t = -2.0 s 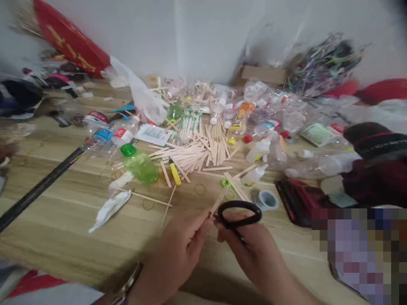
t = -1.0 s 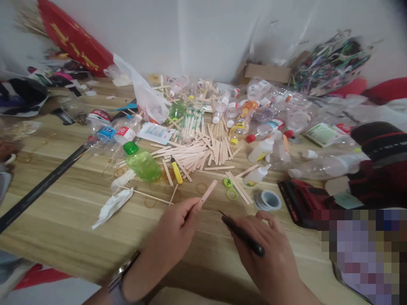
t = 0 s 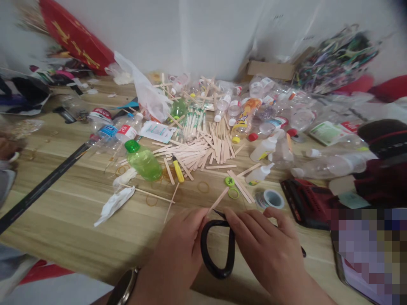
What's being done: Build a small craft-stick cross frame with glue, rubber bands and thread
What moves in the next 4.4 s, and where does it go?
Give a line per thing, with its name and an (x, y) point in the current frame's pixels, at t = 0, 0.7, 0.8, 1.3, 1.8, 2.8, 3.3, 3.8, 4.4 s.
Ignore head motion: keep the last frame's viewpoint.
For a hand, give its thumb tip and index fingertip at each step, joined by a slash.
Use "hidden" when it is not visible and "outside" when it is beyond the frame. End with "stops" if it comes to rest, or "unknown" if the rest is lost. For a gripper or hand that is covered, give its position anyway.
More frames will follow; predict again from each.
flat craft stick with holes: (215, 205) (215, 205) (215, 205) hidden hidden (215, 223) (216, 218) (215, 209) (195, 195)
right hand: (242, 224)/(226, 212) (219, 219)/(220, 243) (217, 220)/(218, 248) (238, 224)/(222, 213) (231, 223)/(215, 213) (210, 233)/(220, 266) (213, 234)/(223, 262) (213, 228)/(218, 247) (229, 228)/(234, 232)

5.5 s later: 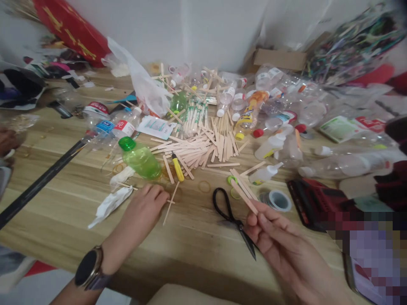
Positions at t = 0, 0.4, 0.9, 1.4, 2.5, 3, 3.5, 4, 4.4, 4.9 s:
flat craft stick with holes: (247, 200) (256, 214) (231, 211) (213, 215) (225, 240) (229, 241) (228, 261) (229, 264) (231, 262) (233, 260)
skewer and craft stick cross: (169, 201) (206, 222) (207, 226) (206, 229) (219, 257) (221, 261) (221, 274) (223, 274) (224, 274) (229, 275)
left hand: (159, 200)/(166, 203) (192, 223)/(203, 226) (207, 231)/(219, 236) (206, 233)/(220, 234) (215, 252)/(226, 264) (217, 258)/(227, 273) (223, 268)/(238, 292) (217, 275)/outside (218, 280)/(226, 293) (221, 282)/(225, 285)
right hand: (257, 216)/(250, 208) (258, 227)/(252, 231) (250, 230)/(237, 223) (233, 240)/(225, 227) (234, 242)/(228, 267) (236, 245)/(233, 276) (236, 263)/(237, 302) (231, 272)/outside (233, 272)/outside (238, 273)/outside

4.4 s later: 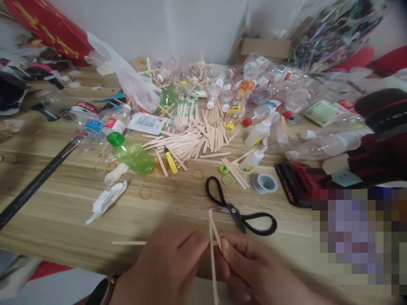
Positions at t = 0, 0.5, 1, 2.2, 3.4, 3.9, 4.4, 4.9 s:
black scissors: (233, 210) (233, 210) (233, 210) (233, 210) (237, 230) (232, 220) (226, 217) (228, 224)
flat craft stick with holes: (216, 234) (218, 232) (221, 229) (215, 198) (202, 207) (204, 202) (204, 205) (206, 213)
skewer and craft stick cross: (210, 243) (211, 242) (212, 240) (183, 199) (168, 206) stops
left hand: (204, 248)/(213, 260) (206, 248)/(212, 253) (207, 249)/(212, 244) (185, 194)/(191, 192) (193, 211)/(195, 227) (190, 214)/(201, 213) (194, 208)/(205, 213) (199, 215)/(197, 237)
right hand: (217, 239)/(224, 274) (220, 239)/(228, 274) (222, 236)/(232, 269) (217, 209)/(211, 224) (245, 227)/(226, 217) (227, 225)/(217, 219) (219, 223)/(216, 224) (216, 228)/(218, 240)

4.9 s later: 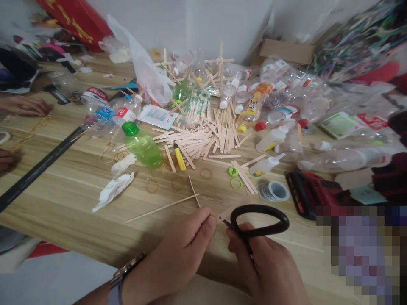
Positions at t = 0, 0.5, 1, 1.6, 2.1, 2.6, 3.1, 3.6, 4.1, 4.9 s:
black scissors: (247, 230) (258, 263) (264, 265) (267, 254) (267, 236) (248, 229) (240, 228) (240, 227) (246, 226) (242, 229)
flat craft stick with holes: (223, 216) (232, 221) (241, 230) (238, 219) (222, 195) (226, 201) (222, 208) (223, 208) (219, 195) (220, 208)
left hand: (215, 217)/(211, 239) (220, 221)/(212, 251) (227, 226)/(214, 257) (230, 219)/(217, 248) (209, 206)/(213, 223) (209, 219)/(218, 224) (200, 225)/(213, 230) (203, 221)/(215, 230) (209, 209)/(216, 218) (208, 205)/(214, 230)
right hand: (235, 233)/(232, 245) (238, 237)/(231, 240) (241, 245)/(231, 248) (242, 237)/(232, 238) (245, 229)/(237, 236) (230, 227)/(226, 230) (224, 226)/(223, 249) (224, 224)/(221, 241) (231, 221)/(228, 218) (226, 226)/(229, 249)

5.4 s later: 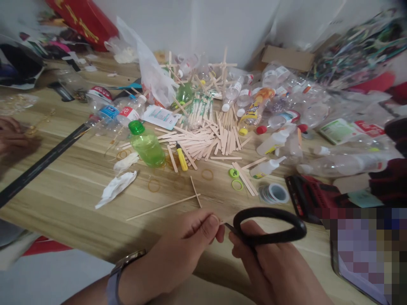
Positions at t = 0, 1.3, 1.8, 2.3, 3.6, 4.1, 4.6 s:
black scissors: (249, 237) (278, 254) (268, 282) (289, 251) (297, 250) (291, 272) (265, 248)
flat craft stick with holes: (224, 221) (259, 244) (253, 241) (249, 226) (261, 235) (254, 235) (243, 215)
left hand: (219, 212)/(215, 244) (236, 239)/(235, 277) (236, 236)/(223, 278) (241, 230)/(235, 266) (252, 235)/(240, 279) (249, 235)/(233, 278) (238, 225)/(232, 256)
right hand: (237, 235)/(232, 246) (250, 256)/(245, 273) (264, 267)/(238, 258) (246, 239)/(237, 245) (254, 244)/(248, 255) (255, 249)/(238, 254) (265, 231)/(247, 218)

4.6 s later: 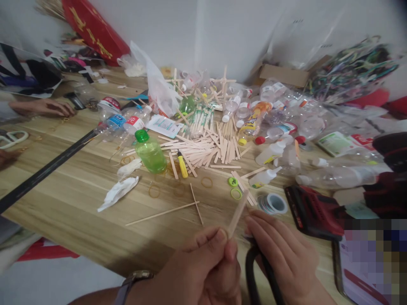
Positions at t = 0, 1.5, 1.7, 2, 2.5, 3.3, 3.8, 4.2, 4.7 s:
black scissors: (258, 254) hidden (250, 259) (253, 250) (245, 243) (249, 233) (250, 231) (246, 230) (245, 223)
flat craft stick with holes: (235, 219) (235, 227) (235, 225) (236, 223) (231, 218) (253, 239) (250, 240) (260, 247) (256, 236)
left hand: (230, 227)/(225, 259) (216, 248)/(227, 253) (215, 249)/(228, 249) (216, 246)/(226, 249) (219, 237)/(227, 227) (225, 229)/(227, 237) (234, 234)/(226, 240) (236, 234)/(227, 237) (235, 227)/(227, 229)

